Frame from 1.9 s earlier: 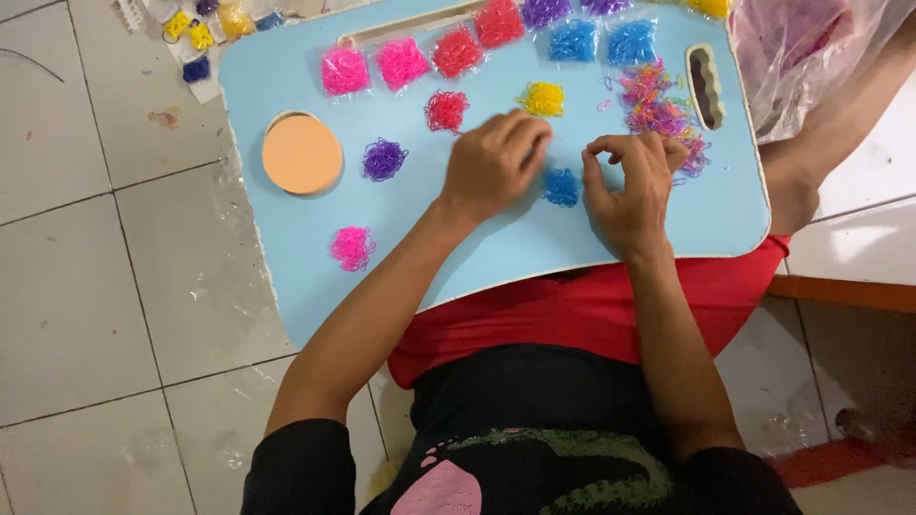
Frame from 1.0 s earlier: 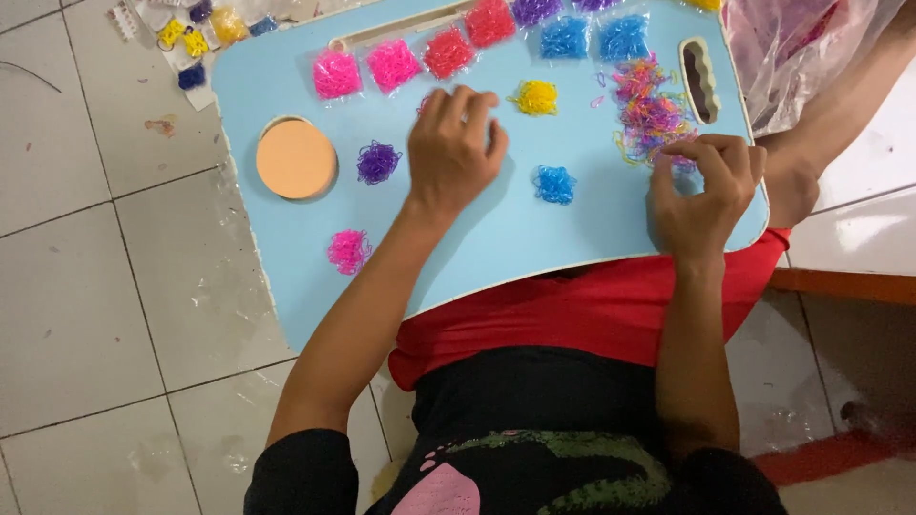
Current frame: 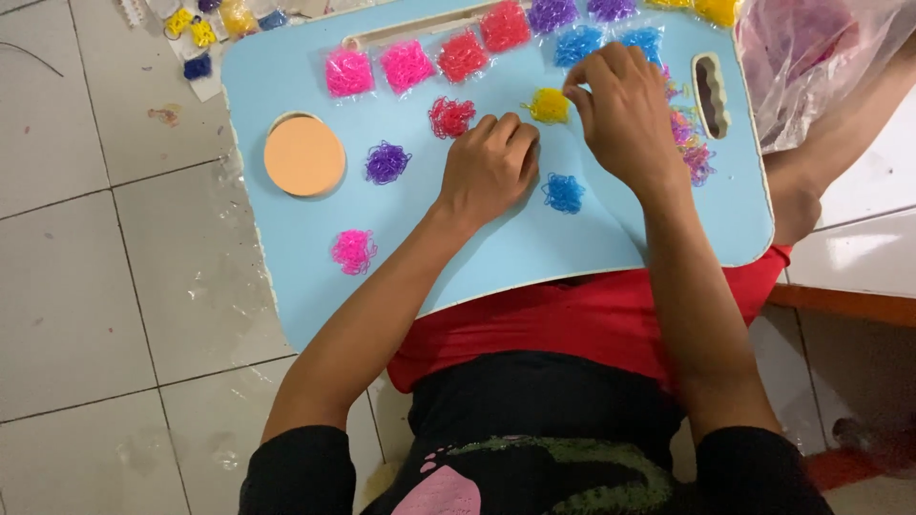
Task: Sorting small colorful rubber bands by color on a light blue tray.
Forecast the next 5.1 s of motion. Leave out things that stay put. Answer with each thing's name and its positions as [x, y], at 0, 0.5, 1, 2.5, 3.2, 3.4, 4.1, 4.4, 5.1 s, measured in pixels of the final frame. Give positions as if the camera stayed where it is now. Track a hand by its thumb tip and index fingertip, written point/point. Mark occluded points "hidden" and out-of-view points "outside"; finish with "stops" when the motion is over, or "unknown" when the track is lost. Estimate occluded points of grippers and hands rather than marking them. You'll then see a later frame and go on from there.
blue rubber band: hidden hidden hidden hidden hidden hidden [597, 163] [579, 167] hidden
right hand: [574, 86]/[575, 84] [594, 84]/[594, 77] [670, 115]/[669, 100] [699, 110]/[702, 93] [693, 107]/[696, 105] [692, 104]/[698, 100] [606, 171]/[603, 160] [591, 170]/[585, 164] [669, 116]/[675, 103]

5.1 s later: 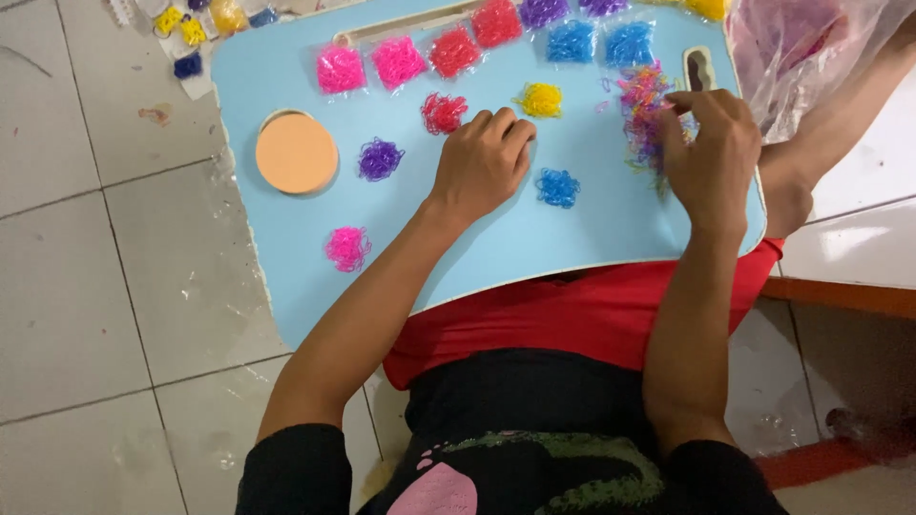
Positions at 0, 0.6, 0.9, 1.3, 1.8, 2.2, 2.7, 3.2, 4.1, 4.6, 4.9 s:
purple rubber band: hidden hidden hidden hidden hidden [606, 113] [566, 151] [404, 155] hidden hidden hidden
left hand: [518, 136]/[523, 133] [577, 220]/[609, 186] [568, 202]/[578, 201] [569, 208]/[580, 202] [568, 208]/[579, 201] [567, 208]/[587, 190] [568, 159]/[572, 140] [406, 154]/[398, 156] [493, 181]/[495, 174] [495, 174]/[498, 175] [500, 171]/[502, 147]
right hand: [666, 111]/[672, 97] [722, 188]/[723, 163] [708, 181]/[710, 163] [704, 165]/[701, 146] [674, 133]/[680, 114] [614, 110]/[615, 104] [569, 152]/[567, 151] [607, 142]/[605, 137] [605, 134]/[606, 123] [613, 81]/[618, 74] [575, 106]/[573, 99]

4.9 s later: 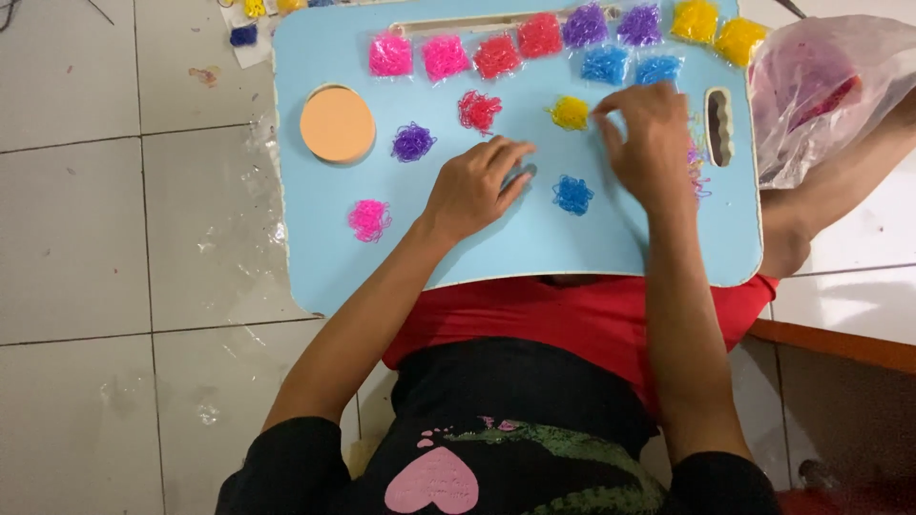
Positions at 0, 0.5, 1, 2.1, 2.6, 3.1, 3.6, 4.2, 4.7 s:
purple rubber band: [594, 113] [498, 135] [412, 119] hidden hidden hidden hidden hidden hidden
left hand: [521, 171]/[528, 147] [497, 137]/[501, 138] [411, 115]/[407, 110] [504, 165]/[503, 166] stops
right hand: [600, 120]/[600, 113] [562, 132]/[552, 130] [683, 103]/[681, 101] [656, 152]/[657, 132] [665, 149]/[660, 138] [669, 137]/[670, 135] [657, 137]/[659, 135] [619, 140]/[620, 140] [632, 141]/[632, 136]

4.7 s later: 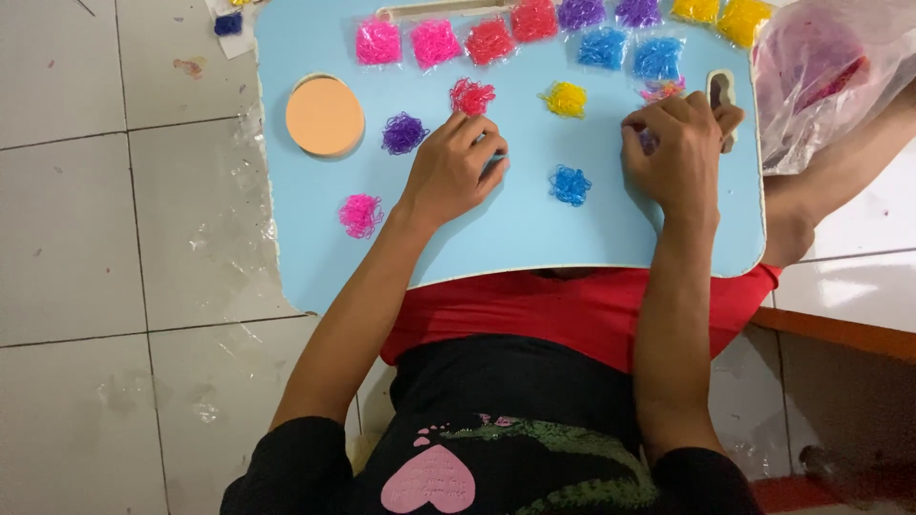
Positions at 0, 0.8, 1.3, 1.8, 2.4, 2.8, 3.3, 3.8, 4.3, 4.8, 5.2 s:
red rubber band: hidden [623, 112] [520, 162] [469, 102] hidden hidden hidden hidden hidden hidden hidden
left hand: [499, 154]/[499, 153] [501, 156]/[503, 141] [522, 150]/[519, 151] [460, 113]/[469, 85] [511, 163]/[519, 154] stops
right hand: [628, 126]/[629, 121] [624, 114]/[626, 105] [521, 156]/[527, 130] [647, 125]/[649, 103] [667, 141]/[661, 131] [649, 157]/[653, 147] [635, 159]/[631, 145] [651, 151]/[643, 138] [606, 140]/[610, 139] [643, 85]/[636, 75] [673, 149]/[671, 134]

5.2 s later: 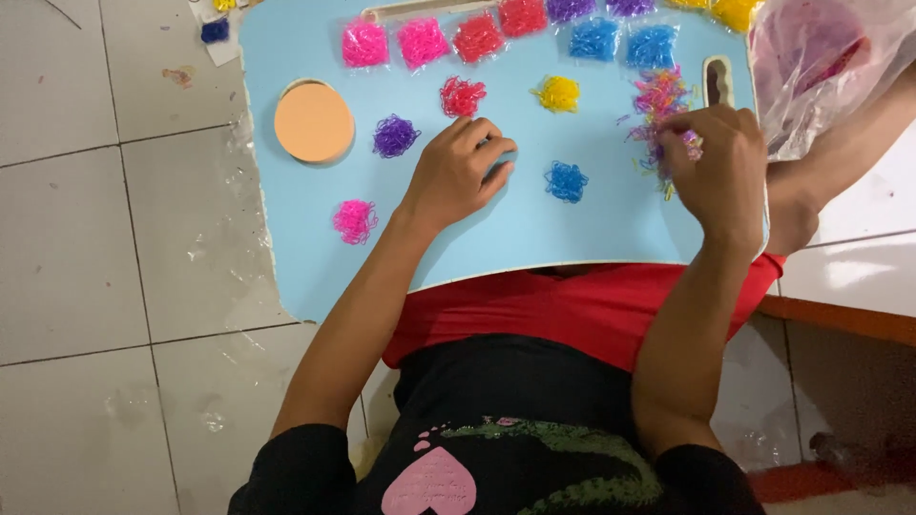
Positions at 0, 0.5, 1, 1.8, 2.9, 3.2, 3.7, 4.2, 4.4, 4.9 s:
blue rubber band: hidden [649, 169] [618, 161] hidden hidden hidden hidden hidden hidden hidden
pink rubber band: hidden hidden hidden hidden hidden [624, 131] [533, 171] [358, 191] [355, 195] hidden
left hand: [504, 160]/[510, 149] [504, 162]/[510, 149] [506, 161]/[511, 150] [508, 161]/[511, 150] [506, 162]/[510, 151] [506, 165]/[512, 150] [528, 171]/[524, 174] [353, 199]/[350, 197] [348, 206]/[349, 186] [477, 199]/[485, 188]
right hand: [670, 140]/[667, 125] [655, 174]/[660, 156] [621, 157]/[622, 159] [542, 181]/[547, 168] [646, 130]/[647, 134] [632, 129]/[627, 129] [540, 165]/[541, 160] [655, 135]/[655, 124] [675, 137]/[666, 125] [618, 122]/[624, 119]

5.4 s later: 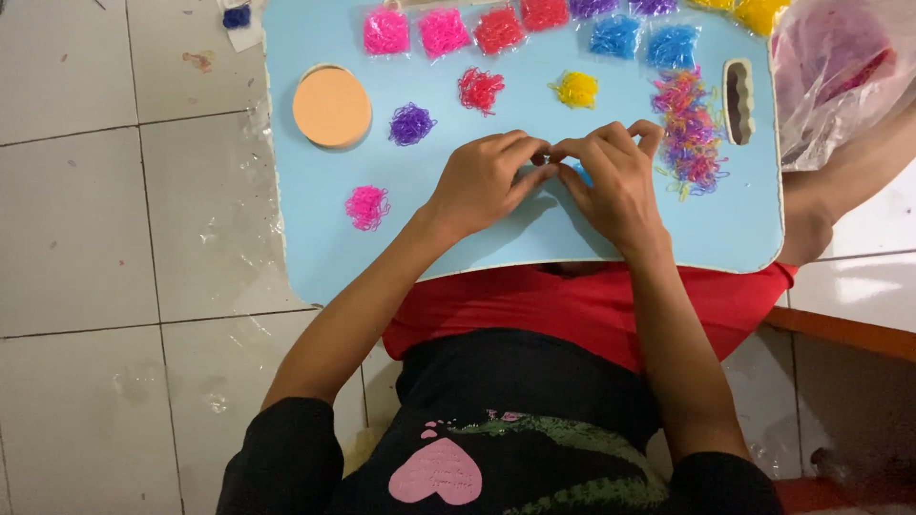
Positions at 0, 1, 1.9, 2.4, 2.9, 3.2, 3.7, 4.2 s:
purple rubber band: [551, 162] [409, 113] hidden hidden hidden hidden hidden hidden
left hand: [550, 168]/[547, 153] [403, 111]/[397, 118] [548, 139]/[540, 141] stops
right hand: [556, 155]/[554, 151] [697, 103]/[694, 98] [746, 93]/[740, 81] [682, 108]/[697, 91] [701, 96]/[704, 95] [701, 99]/[703, 93] [698, 96]/[705, 91] [687, 106]/[696, 101]

